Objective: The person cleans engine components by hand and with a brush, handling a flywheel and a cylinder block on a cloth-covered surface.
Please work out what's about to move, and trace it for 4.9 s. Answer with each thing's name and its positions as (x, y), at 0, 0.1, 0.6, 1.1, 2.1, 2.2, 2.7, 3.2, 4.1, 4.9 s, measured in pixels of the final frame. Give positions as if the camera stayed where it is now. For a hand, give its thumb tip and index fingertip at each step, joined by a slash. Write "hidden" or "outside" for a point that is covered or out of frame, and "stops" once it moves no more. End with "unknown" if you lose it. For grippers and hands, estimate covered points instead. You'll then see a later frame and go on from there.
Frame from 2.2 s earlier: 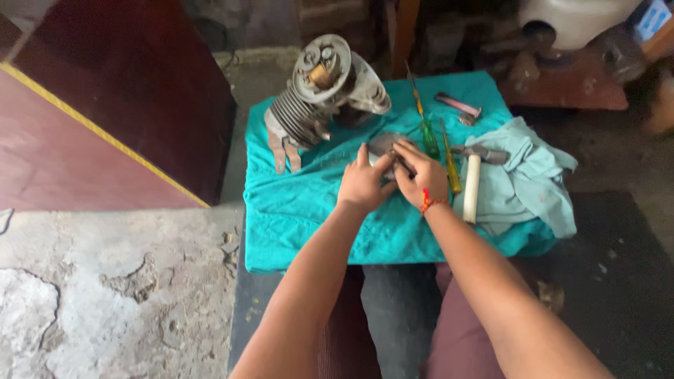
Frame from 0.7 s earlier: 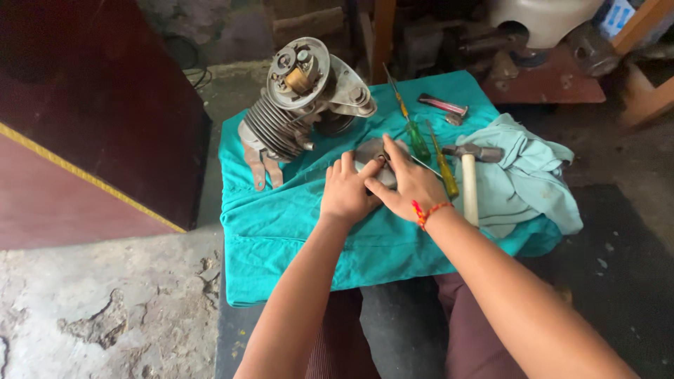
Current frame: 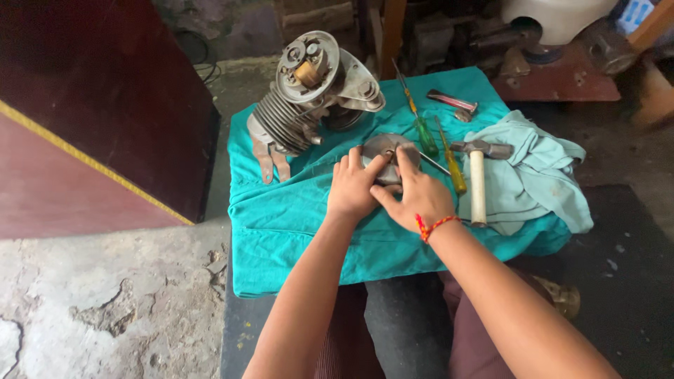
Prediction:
small dark piece of sandpaper: (398, 173) (398, 171) (396, 164) (395, 157) (403, 163) (397, 157) (422, 165) (404, 166) (382, 150) (382, 138)
left hand: (394, 187)/(389, 154) (396, 191)/(388, 155) (394, 186)/(389, 153) (389, 185)/(389, 156) (391, 188)/(392, 152) (392, 188)/(390, 154) (402, 192)/(389, 147) (394, 185)/(390, 166) (391, 178)/(381, 145) (406, 193)/(392, 134)
right hand: (377, 193)/(404, 148) (372, 199)/(400, 149) (377, 187)/(405, 145) (372, 166)/(394, 136) (385, 184)/(404, 138) (379, 175)/(397, 131) (414, 163)/(411, 146) (397, 177)/(407, 155) (400, 169)/(406, 151) (401, 175)/(402, 150)

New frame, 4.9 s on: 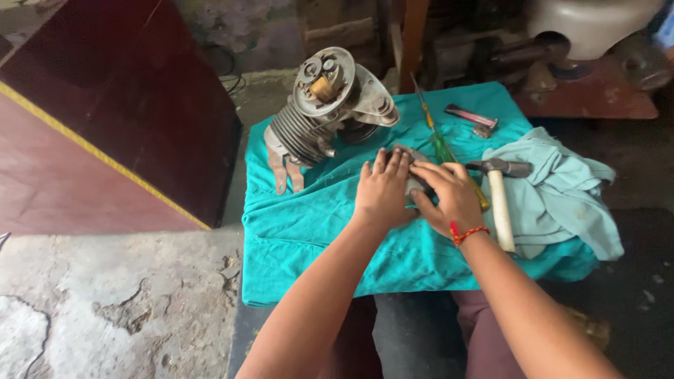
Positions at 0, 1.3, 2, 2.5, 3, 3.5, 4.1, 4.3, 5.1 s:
small dark piece of sandpaper: (394, 155) (390, 157) (386, 157) (383, 168) (393, 155) (387, 158) (385, 160) (388, 153) (387, 154)
red-handled paintbrush: hidden (398, 176) (421, 174) (428, 175) (459, 145) (434, 146) stops
left hand: (418, 211)/(405, 151) (399, 231)/(389, 163) (399, 211)/(388, 155) (392, 226)/(389, 174) (394, 218)/(394, 155) (397, 225)/(387, 160) (397, 227)/(388, 162) (401, 213)/(392, 152) (402, 218)/(392, 155)
right hand: (412, 193)/(413, 168) (420, 190)/(420, 168) (424, 186)/(423, 160) (448, 173)/(462, 158) (450, 173)/(489, 148) (418, 187)/(416, 172) (415, 188)/(414, 174) (415, 190)/(415, 175) (419, 181)/(423, 166)

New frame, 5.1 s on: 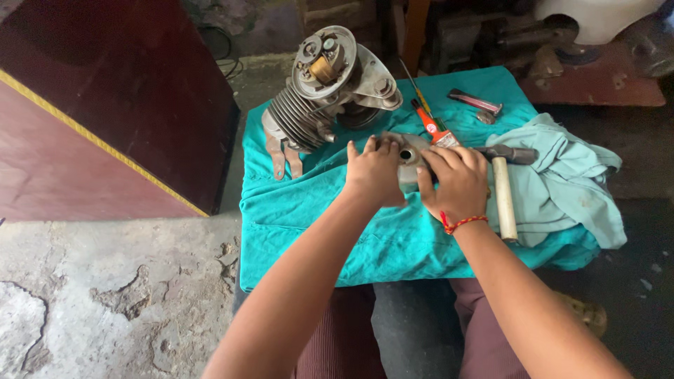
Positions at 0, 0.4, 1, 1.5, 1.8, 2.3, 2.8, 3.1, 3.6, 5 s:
left hand: (402, 206)/(393, 141) (398, 210)/(392, 146) (394, 216)/(391, 148) (387, 213)/(391, 152) (395, 206)/(394, 145) (391, 214)/(393, 152) (388, 200)/(391, 152) (391, 192)/(393, 144) (378, 205)/(388, 155) (390, 196)/(394, 144)

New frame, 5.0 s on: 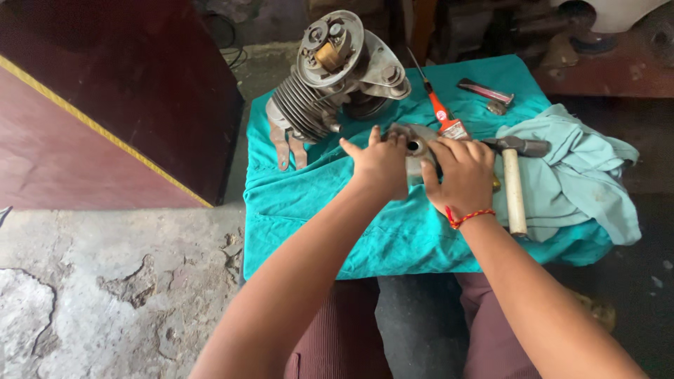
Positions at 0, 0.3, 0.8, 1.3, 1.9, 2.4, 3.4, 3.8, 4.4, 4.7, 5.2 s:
small dark piece of sandpaper: (398, 131) (399, 130) (399, 147) (398, 137) (399, 133) (399, 128) (405, 132) (409, 150) (406, 141) (405, 134) (396, 161)
left hand: (396, 187)/(400, 134) (403, 190)/(401, 136) (401, 206)/(403, 152) (396, 191)/(396, 144) (391, 185)/(398, 139) (400, 179)/(399, 129) (406, 184)/(409, 140) (414, 204)/(418, 146) (407, 200)/(417, 142) (419, 181)/(418, 128) (397, 171)/(386, 138)
right hand: (425, 161)/(431, 142) (425, 163)/(432, 145) (435, 144)/(435, 144) (436, 146)/(436, 145) (434, 146)/(436, 142) (436, 146)/(436, 143) (436, 145)/(438, 141) (438, 145)/(439, 140) (437, 148)/(440, 145) (436, 147)/(438, 139) (410, 170)/(403, 154)

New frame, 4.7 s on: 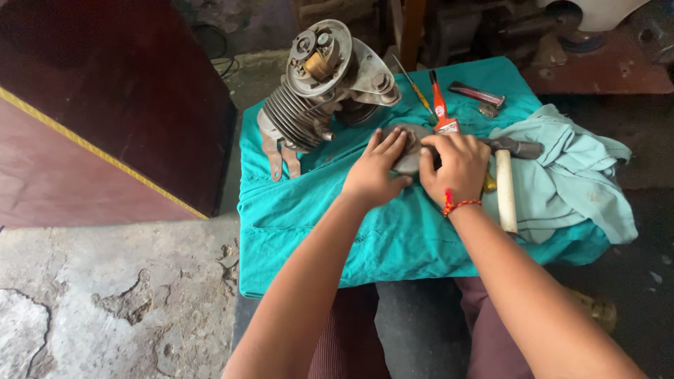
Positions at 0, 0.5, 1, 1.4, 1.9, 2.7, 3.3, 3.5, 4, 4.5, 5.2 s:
small dark piece of sandpaper: (394, 138) (385, 164) (424, 128) (412, 148) (413, 153) (421, 148) (424, 157) (424, 158) hidden hidden hidden
left hand: (409, 184)/(406, 131) (386, 174)/(374, 142) (397, 179)/(369, 127) (397, 181)/(386, 153) (396, 183)/(380, 142) (408, 187)/(384, 144) stops
right hand: (424, 150)/(425, 141) (398, 173)/(392, 157) (432, 145)/(429, 135) (413, 158)/(416, 153) (408, 157)/(411, 157) (420, 150)/(424, 153) (414, 152)/(411, 149) (411, 156)/(411, 152) (398, 153)/(402, 151) (416, 162)/(417, 156) (419, 157)/(418, 155)

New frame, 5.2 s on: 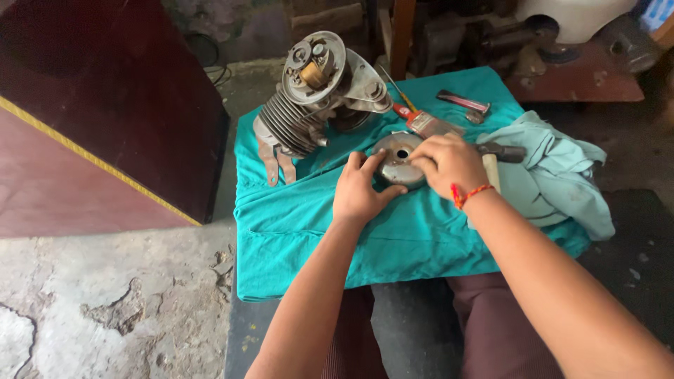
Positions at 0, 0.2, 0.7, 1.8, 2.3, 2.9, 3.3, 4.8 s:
left hand: (405, 192)/(382, 151) (407, 193)/(383, 150) (407, 192)/(385, 151) (405, 193)/(400, 152) stops
right hand: (416, 160)/(414, 159) (410, 167)/(411, 167) (421, 148)/(419, 147) (416, 150)/(418, 149) (408, 143)/(409, 142) (408, 143)/(404, 140) (417, 155)/(408, 152) (413, 158)/(406, 158)

